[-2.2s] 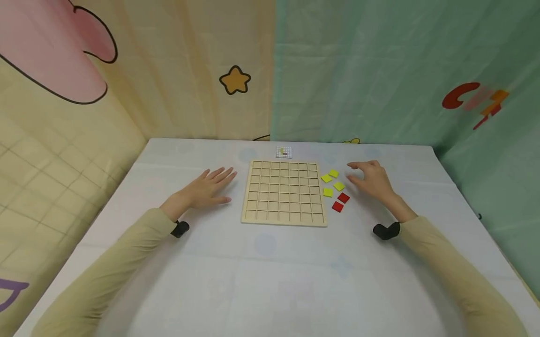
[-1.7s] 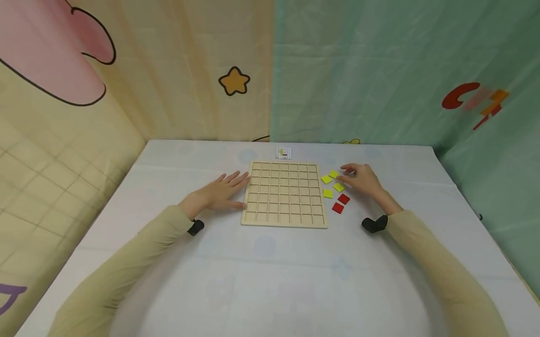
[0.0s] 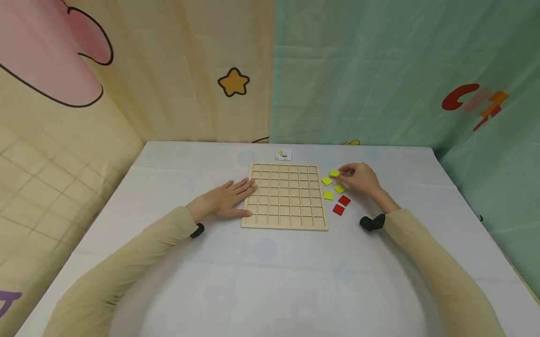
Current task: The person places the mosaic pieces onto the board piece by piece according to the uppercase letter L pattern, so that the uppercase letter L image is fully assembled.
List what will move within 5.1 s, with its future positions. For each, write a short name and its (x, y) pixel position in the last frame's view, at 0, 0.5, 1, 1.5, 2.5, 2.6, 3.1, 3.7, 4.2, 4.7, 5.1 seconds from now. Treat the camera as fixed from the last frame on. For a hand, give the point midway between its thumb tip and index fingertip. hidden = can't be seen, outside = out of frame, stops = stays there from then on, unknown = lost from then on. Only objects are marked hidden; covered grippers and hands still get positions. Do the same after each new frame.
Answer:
yellow square tile: (334, 173) (323, 170) (303, 167) (285, 168) (274, 173) stops
right hand: (339, 174) (326, 171) (305, 168) (287, 169) (275, 174) (276, 174) (275, 175) (281, 174) (300, 173) (322, 176) (327, 180)

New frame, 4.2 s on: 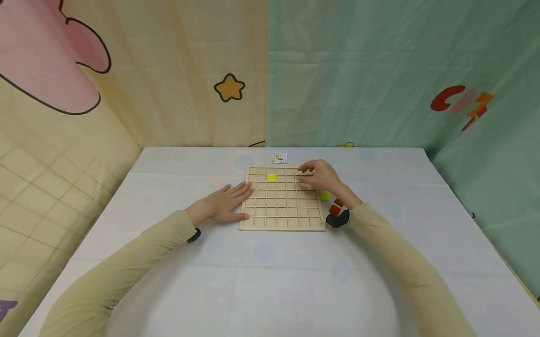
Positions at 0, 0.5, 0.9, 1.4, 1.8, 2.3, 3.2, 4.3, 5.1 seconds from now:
yellow square tile: (323, 181) (323, 181) (323, 181) (322, 182) (322, 182) (324, 182) (315, 180) (279, 181) (272, 183)
right hand: (296, 175) (318, 178) (323, 181) (323, 182) (325, 183) (326, 183) (317, 182) (281, 183) (272, 185)

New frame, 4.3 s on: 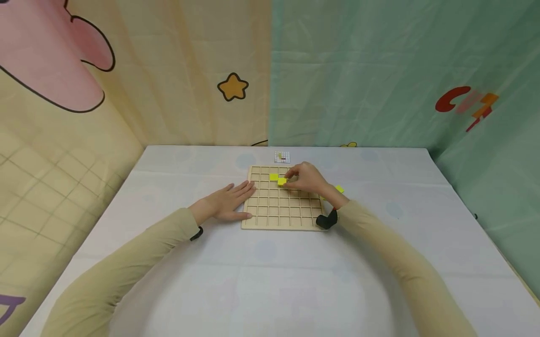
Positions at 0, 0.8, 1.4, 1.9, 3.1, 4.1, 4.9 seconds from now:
right hand: (283, 183) (275, 184) (274, 185) (274, 185) (305, 173) (329, 193) (328, 199)

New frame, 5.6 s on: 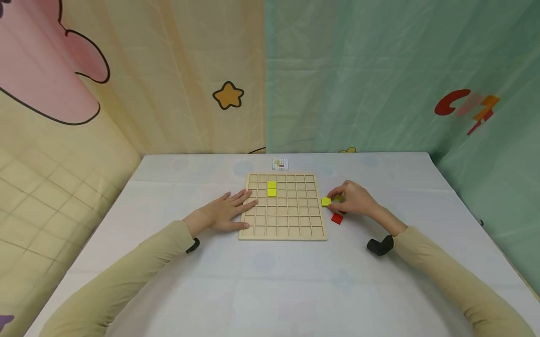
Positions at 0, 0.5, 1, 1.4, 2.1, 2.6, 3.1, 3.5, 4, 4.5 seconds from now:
yellow square tile: (326, 201) (323, 196) (310, 190) (300, 188) (282, 195) (273, 199) stops
right hand: (328, 204) (325, 198) (311, 193) (300, 191) (283, 196) (272, 201) (271, 202) (271, 202) (280, 196) (306, 187)

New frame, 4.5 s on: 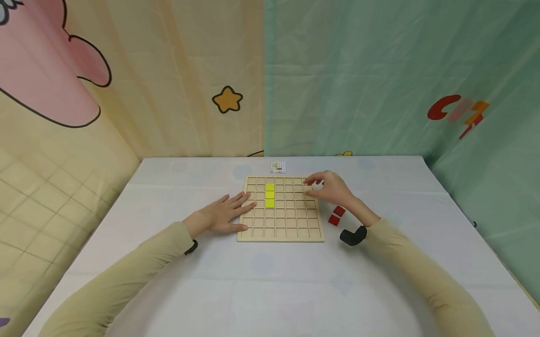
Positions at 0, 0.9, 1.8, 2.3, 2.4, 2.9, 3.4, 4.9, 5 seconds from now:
yellow square tile: (334, 199) (334, 199) (334, 200) (333, 199) (332, 198) (321, 198) (305, 197) (270, 212) (270, 212)
right hand: (303, 189) (337, 197) (337, 201) (337, 201) (336, 200) (324, 200) (307, 199) (271, 213) (271, 213)

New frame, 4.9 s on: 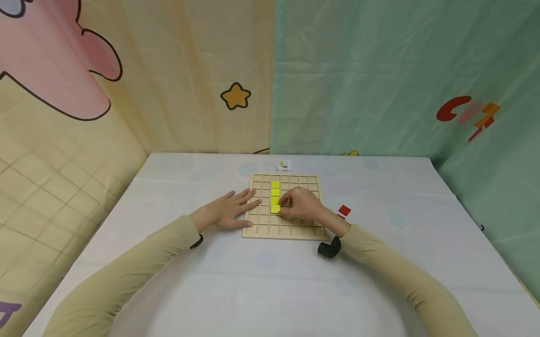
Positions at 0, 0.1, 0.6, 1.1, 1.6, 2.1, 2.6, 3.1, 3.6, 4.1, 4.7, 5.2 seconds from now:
red square tile: (344, 210) (344, 210) (344, 210) (344, 210) (344, 210) (344, 210) (344, 210) (344, 210) (345, 210) (344, 207) (326, 201) (307, 199)
right hand: (277, 210) (276, 211) (276, 211) (284, 206) (305, 196) (330, 198) (345, 203) (347, 208) (347, 211) (347, 210) (329, 204) (309, 202)

